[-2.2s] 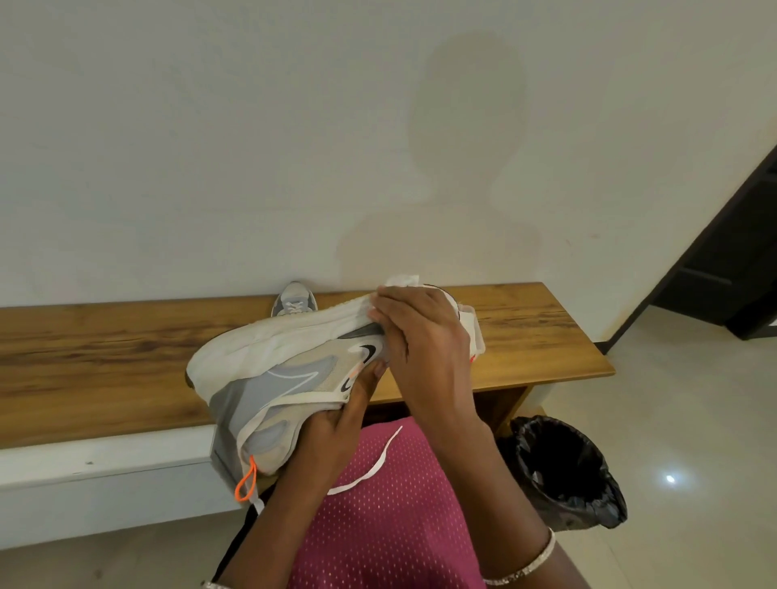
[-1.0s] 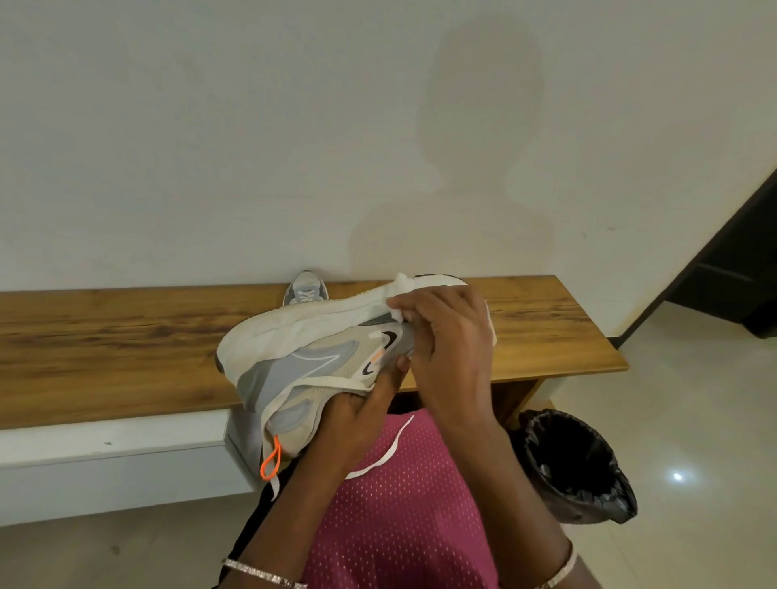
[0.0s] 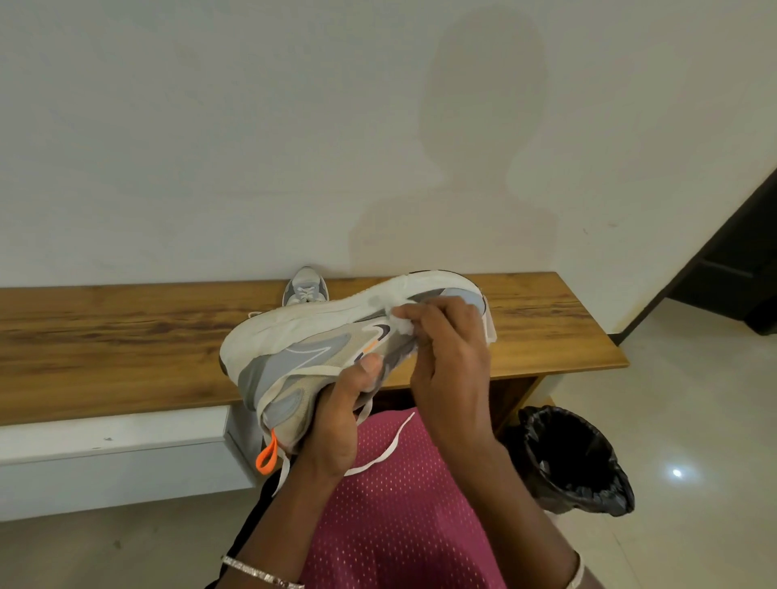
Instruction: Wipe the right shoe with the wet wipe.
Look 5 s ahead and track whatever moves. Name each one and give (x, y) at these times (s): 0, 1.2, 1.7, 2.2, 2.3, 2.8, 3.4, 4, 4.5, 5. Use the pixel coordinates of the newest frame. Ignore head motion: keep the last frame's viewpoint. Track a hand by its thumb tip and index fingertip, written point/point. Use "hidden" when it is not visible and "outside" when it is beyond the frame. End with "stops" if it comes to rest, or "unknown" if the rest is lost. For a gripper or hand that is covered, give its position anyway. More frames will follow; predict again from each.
grey and white sneaker: (346, 340) (360, 340) (353, 348) (350, 347) (349, 353) (341, 357) (338, 369) stops
white wet wipe: (396, 316) (370, 333) (378, 336) (354, 356) (400, 325) (380, 333) (416, 320) (426, 314) (339, 335) (358, 360)
left hand: (380, 355)/(384, 325) (296, 327)/(375, 308) (313, 323)/(380, 321) (341, 330)/(390, 331) (342, 340)/(379, 321) (371, 373)/(385, 336) (379, 395)/(385, 348) (379, 396)/(388, 352) (385, 387)/(397, 356) (382, 388)/(400, 353)
right hand: (417, 326)/(405, 311) (412, 338)/(398, 330) (415, 347)/(397, 335) (395, 351)/(378, 340) (436, 336)/(418, 312) (418, 339)/(405, 327) (435, 324)/(429, 317) (446, 324)/(428, 314) (367, 340)/(336, 336) (386, 345)/(354, 336)

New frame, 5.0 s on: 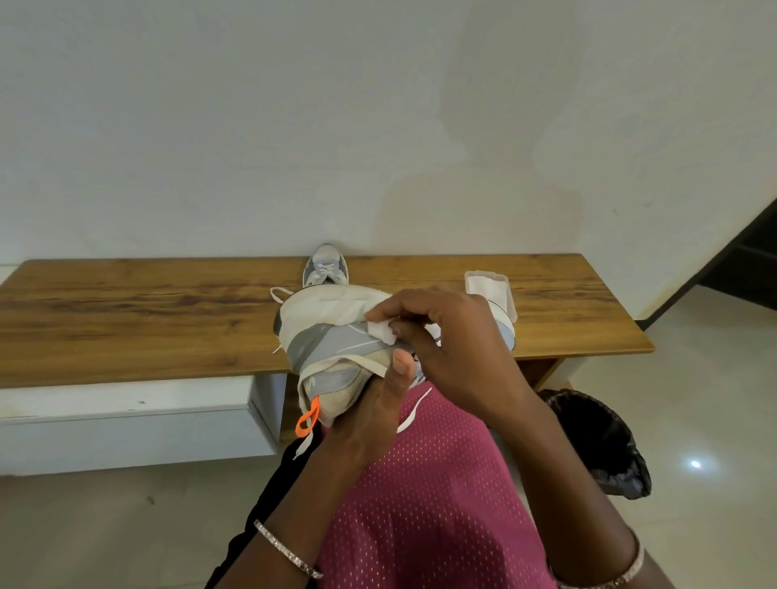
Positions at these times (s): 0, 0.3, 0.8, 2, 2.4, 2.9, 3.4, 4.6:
grey and white sneaker: (367, 340) (370, 335) (373, 324) (402, 303) (415, 284) (397, 254) (389, 235) (391, 280)
white wet wipe: (381, 329) (398, 324) (364, 334) (403, 292) (433, 290) (382, 307) (389, 283) (414, 262)
left hand: (408, 353)/(422, 325) (398, 341)/(425, 328) (390, 360)/(414, 330) (352, 290)/(401, 289) (370, 296)/(397, 289) (352, 281)/(400, 288) (344, 277)/(391, 273) (379, 297)/(399, 293)
right hand: (410, 316)/(378, 306) (423, 316)/(395, 309) (400, 345)/(385, 334) (432, 305)/(424, 291) (450, 310)/(452, 291) (406, 329)/(402, 313) (418, 306)/(412, 286) (427, 289)/(426, 265)

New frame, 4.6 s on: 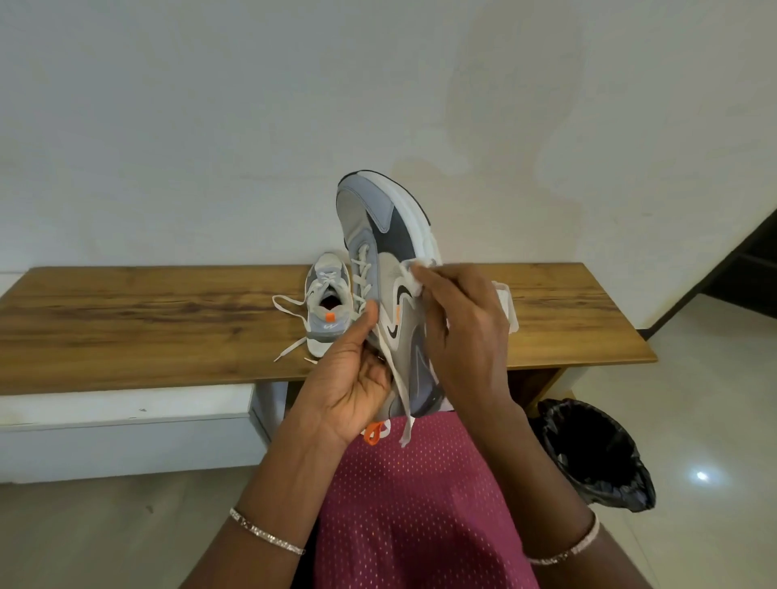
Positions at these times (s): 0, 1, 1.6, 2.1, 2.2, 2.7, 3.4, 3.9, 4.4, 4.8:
grey and white sneaker: (392, 289) (358, 274) (340, 277) (343, 282) (338, 281) (341, 285) (338, 284) (339, 291) (345, 293) (338, 289)
white wet wipe: (415, 272) (426, 349) (411, 328) (397, 302) (407, 325) (383, 307) (365, 319) (369, 306) (389, 354) (387, 350)
left hand: (380, 306)/(400, 302) (358, 310)/(368, 286) (338, 309)/(350, 280) (344, 334)/(344, 285) (339, 329)/(340, 284) (349, 341)/(347, 288) (340, 309)/(357, 288) (343, 314)/(361, 290) (336, 306)/(353, 287) (326, 302)/(341, 283)
right hand: (428, 299)/(427, 275) (439, 357)/(438, 337) (429, 336)/(422, 320) (415, 313)/(407, 296) (426, 339)/(417, 320) (400, 308)/(390, 293) (381, 343)/(375, 325) (384, 314)/(385, 299) (404, 350)/(399, 339) (404, 362)/(401, 347)

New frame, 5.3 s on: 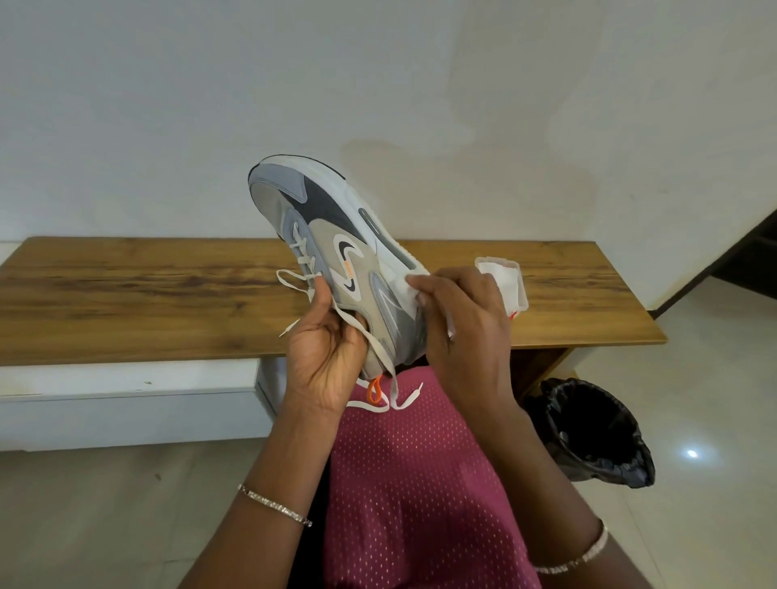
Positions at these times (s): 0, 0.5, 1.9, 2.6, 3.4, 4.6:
grey and white sneaker: (346, 261) (340, 259) (350, 276) (352, 278) (342, 267) (360, 275)
white wet wipe: (415, 289) (417, 298) (421, 303) (433, 288) (386, 340) (393, 330)
left hand: (338, 280)/(350, 258) (331, 281)/(344, 258) (330, 282)/(354, 273) (327, 290)/(360, 287) (332, 267)/(367, 259) (368, 283)/(384, 266)
right hand: (429, 294)/(424, 282) (437, 288)/(424, 278) (437, 300)/(431, 287) (452, 295)/(449, 282) (402, 351)/(389, 337) (416, 344)/(399, 325)

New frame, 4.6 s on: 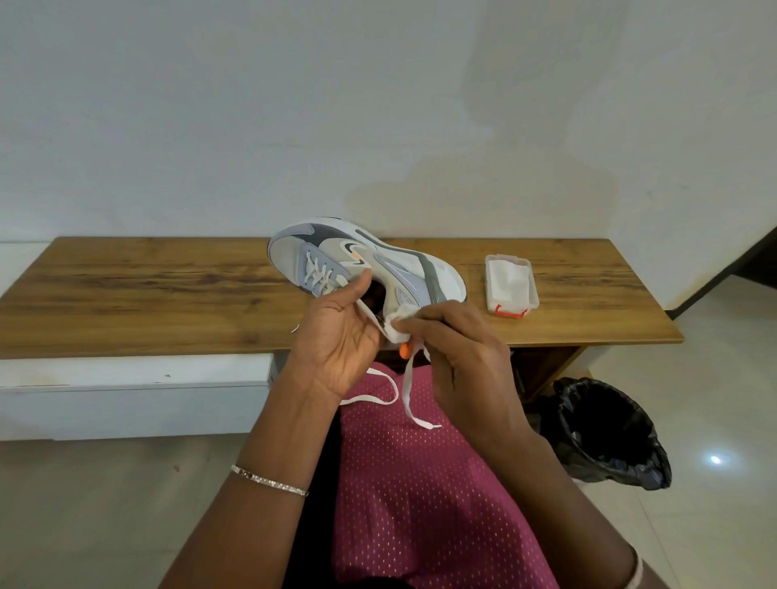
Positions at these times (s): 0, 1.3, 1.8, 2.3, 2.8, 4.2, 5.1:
grey and white sneaker: (368, 270) (395, 281) (393, 297) (393, 295) (390, 304) stops
white wet wipe: (399, 323) (420, 309) (441, 288) (439, 279) (420, 283) (432, 292) (439, 313)
left hand: (376, 277)/(392, 261) (371, 264)/(381, 265) (378, 265)/(391, 264) (386, 276)/(401, 276) (406, 276)/(422, 287) (403, 258)/(409, 275) (393, 268)/(402, 275)
right hand: (421, 336)/(406, 318) (440, 320)/(438, 293) (448, 312)/(450, 283) (457, 293)/(454, 270) (430, 283)/(424, 272) (446, 309)/(444, 293) (456, 321)/(449, 290)

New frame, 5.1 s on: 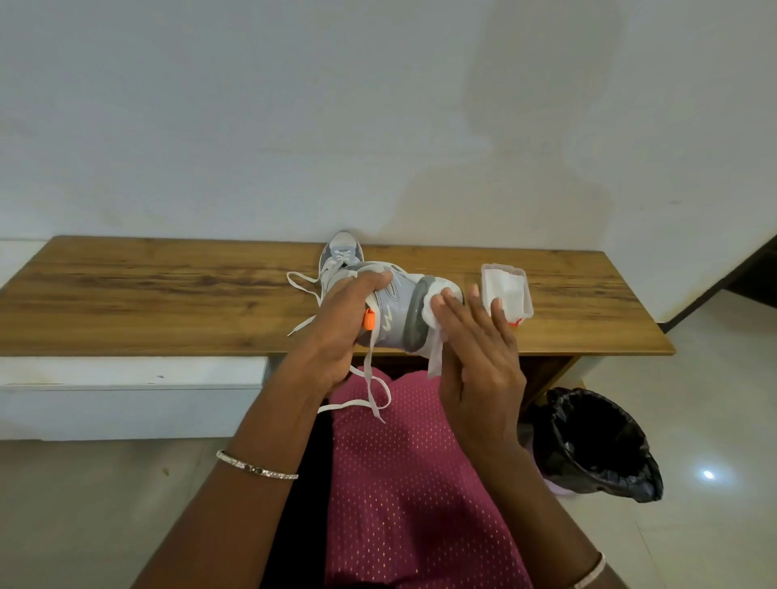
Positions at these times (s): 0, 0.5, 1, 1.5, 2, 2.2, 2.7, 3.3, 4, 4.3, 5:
grey and white sneaker: (391, 307) (390, 305) (390, 302) (369, 266) (361, 254) (394, 256) (396, 295) (367, 283) (339, 260) (346, 252) (349, 254)
white wet wipe: (433, 318) (423, 334) (433, 289) (472, 325) (513, 280) (492, 239) (397, 265) (370, 280) (355, 271) (334, 261) (390, 248)
left hand: (390, 273)/(398, 280) (384, 273)/(391, 280) (390, 287)/(387, 291) (349, 289)/(368, 260) (383, 300)/(368, 294) (338, 320)/(345, 313) (344, 329)/(361, 308) (309, 264)/(343, 259) (271, 260)/(350, 253) (323, 262)/(372, 263) (296, 251)/(357, 241)
right hand: (450, 327)/(444, 296) (442, 341)/(432, 315) (454, 297)/(440, 276) (491, 325)/(491, 304) (531, 277)/(533, 258) (510, 233)/(507, 207) (419, 266)/(401, 256) (387, 297)/(372, 283) (377, 289)/(356, 275) (363, 294)/(341, 274) (407, 260)/(389, 236)

